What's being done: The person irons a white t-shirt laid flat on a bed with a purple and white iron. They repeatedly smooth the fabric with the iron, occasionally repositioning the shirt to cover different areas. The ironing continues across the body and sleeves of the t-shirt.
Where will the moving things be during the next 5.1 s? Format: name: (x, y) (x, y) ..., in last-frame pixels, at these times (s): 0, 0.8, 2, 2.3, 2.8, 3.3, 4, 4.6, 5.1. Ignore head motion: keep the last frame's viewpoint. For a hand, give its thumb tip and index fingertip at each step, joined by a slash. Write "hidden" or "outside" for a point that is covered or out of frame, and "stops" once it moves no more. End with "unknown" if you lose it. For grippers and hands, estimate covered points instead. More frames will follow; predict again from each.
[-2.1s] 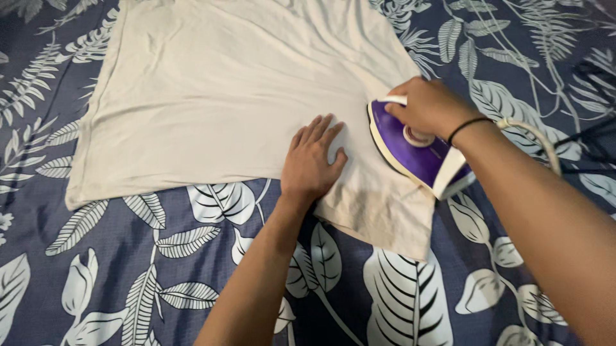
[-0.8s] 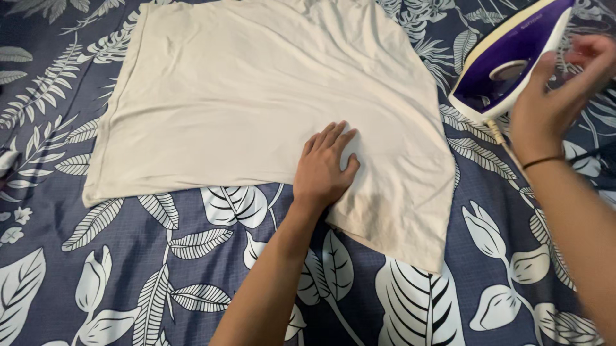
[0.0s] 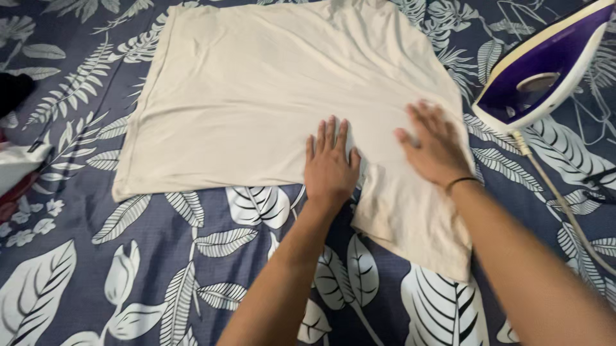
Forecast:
purple and white iron: (537, 73) (537, 73) (537, 73) (537, 73) (537, 73) (537, 73) (537, 73) (524, 66) (460, 182)
white t-shirt: (298, 106) (287, 112) (296, 143) (282, 131) stops
left hand: (354, 152)/(342, 121) (116, 174)/(96, 168) (150, 218)/(135, 189) (359, 248)/(346, 208) (387, 301)/(389, 240) (193, 140)/(181, 118) (349, 155)/(344, 124) (352, 154)/(348, 120) (353, 156)/(349, 121)
right hand: (397, 132)/(409, 106) (431, 213)/(445, 208) (489, 226)/(491, 229) (430, 143)/(435, 123) (427, 134)/(443, 106) (376, 129)/(384, 97) (424, 140)/(442, 113) (530, 67)/(549, 60) (427, 139)/(441, 130)

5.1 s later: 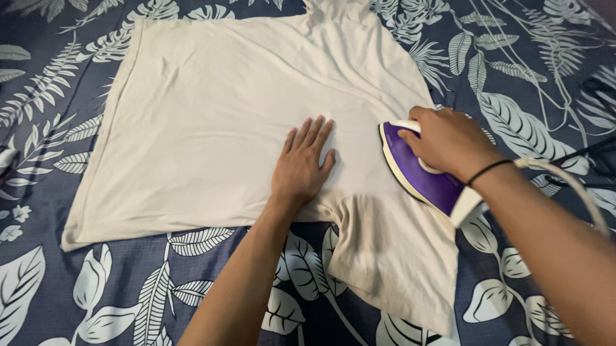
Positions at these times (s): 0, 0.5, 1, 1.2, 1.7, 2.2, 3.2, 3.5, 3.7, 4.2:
purple and white iron: (427, 171) (417, 129) (412, 169) (400, 142) (403, 167) (387, 132) (366, 129) (381, 170) (363, 166) (348, 138)
left hand: (333, 152)/(328, 119) (331, 151)/(327, 119) (333, 151)/(329, 120) (332, 152)/(328, 119) (332, 153)/(329, 120) (330, 151)/(325, 121) (325, 150)/(319, 119) (318, 148)/(314, 119) (316, 150)/(312, 119) (304, 149)/(297, 118)
right hand: (402, 133)/(416, 124) (397, 96)/(408, 91) (389, 135)/(401, 132) (380, 108)/(394, 105) (380, 134)/(394, 132) (365, 97)/(381, 91) (341, 99)/(358, 93) (344, 146)/(359, 147) (330, 141)/(349, 136) (319, 110)/(342, 104)

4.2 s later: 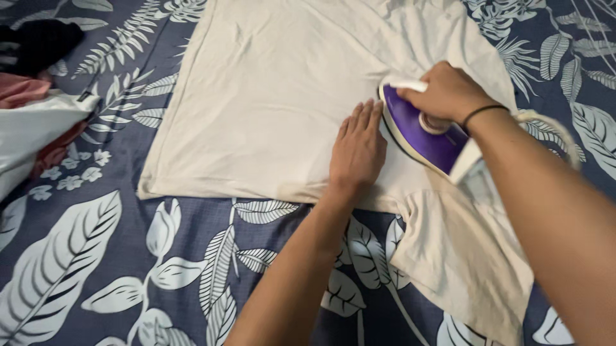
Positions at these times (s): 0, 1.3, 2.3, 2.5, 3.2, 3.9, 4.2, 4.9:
purple and white iron: (427, 130) (404, 151) (364, 135) (361, 103) (336, 124) (322, 140) (319, 102) (297, 126)
left hand: (380, 136)/(379, 101) (357, 141)/(349, 103) (278, 135)/(262, 99) (277, 134)/(261, 98) (273, 137)/(257, 101) (274, 137)/(257, 102) (273, 135)/(255, 99) (196, 130)/(175, 95)
right hand: (402, 95)/(427, 91) (375, 119)/(397, 119) (337, 104)/(360, 103) (335, 70)/(360, 67) (303, 95)/(329, 95) (289, 118)/(314, 113) (287, 72)/(316, 71) (263, 106)/(290, 98)

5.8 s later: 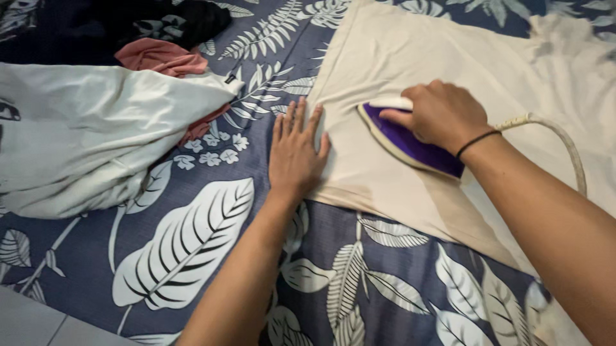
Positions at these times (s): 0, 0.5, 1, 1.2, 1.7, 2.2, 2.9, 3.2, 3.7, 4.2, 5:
purple and white iron: (412, 136) (400, 140) (366, 106) (373, 115) (367, 132) (407, 123) (395, 147) (458, 163) (494, 203) (504, 156) (508, 154)
left hand: (326, 134)/(318, 103) (324, 136)/(318, 107) (326, 135)/(316, 106) (326, 136)/(315, 104) (320, 138)/(313, 98) (321, 138)/(317, 104) (326, 133)/(325, 101) (332, 132)/(328, 97) (415, 155)/(420, 121) (430, 159)/(431, 124) (435, 159)/(436, 124)
right hand: (383, 117)/(408, 107) (365, 121)/(392, 122) (339, 82)/(368, 77) (340, 92)/(374, 86) (336, 113)/(365, 102) (376, 103)/(408, 99) (356, 138)/(389, 122) (418, 149)/(454, 139) (457, 181)/(496, 175) (476, 127)/(513, 128) (489, 119)/(521, 126)

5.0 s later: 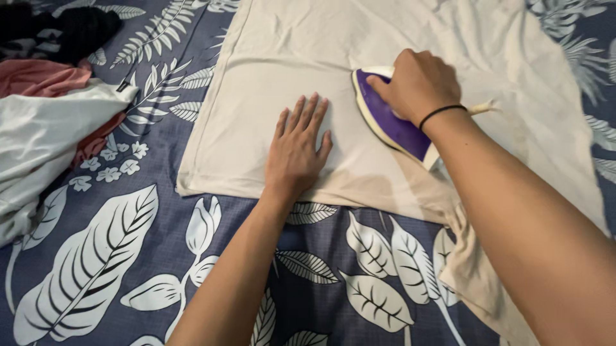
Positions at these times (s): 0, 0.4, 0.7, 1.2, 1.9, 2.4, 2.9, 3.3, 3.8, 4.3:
purple and white iron: (397, 115) (410, 165) (395, 136) (420, 140) (398, 108) (421, 164) (408, 111) (446, 163) (439, 110) (432, 151)
left hand: (328, 134)/(322, 98) (328, 135)/(319, 100) (329, 134)/(319, 97) (332, 132)/(324, 94) (350, 124)/(342, 88) stops
right hand: (371, 83)/(403, 86) (379, 136)/(408, 134) (365, 105)/(396, 101) (385, 108)/(421, 103) (371, 76)/(399, 74) (389, 135)/(422, 129) (383, 76)/(410, 77) (413, 134)/(442, 124) (412, 78)/(445, 75) (402, 121)/(435, 119)

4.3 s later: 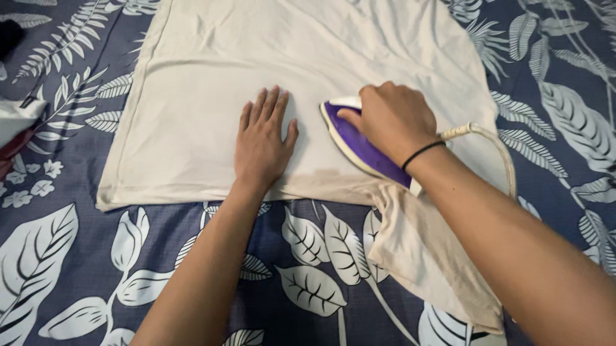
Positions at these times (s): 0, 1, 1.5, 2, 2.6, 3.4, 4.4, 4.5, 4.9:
purple and white iron: (372, 142) (390, 131) (389, 110) (400, 113) (445, 146) (419, 102) (446, 103) (441, 91) (459, 125)
left hand: (294, 121)/(283, 90) (294, 124)/(284, 94) (299, 124)/(290, 94) (301, 123)/(293, 95) (299, 119)/(294, 96) (371, 58)/(378, 49) (375, 117)/(370, 81) stops
right hand: (340, 116)/(371, 111) (360, 106)/(393, 102) (359, 81)/(392, 72) (373, 85)/(404, 81) (407, 116)/(441, 107) (395, 76)/(424, 72) (420, 72)/(453, 68) (420, 61)/(454, 59) (425, 93)/(465, 91)

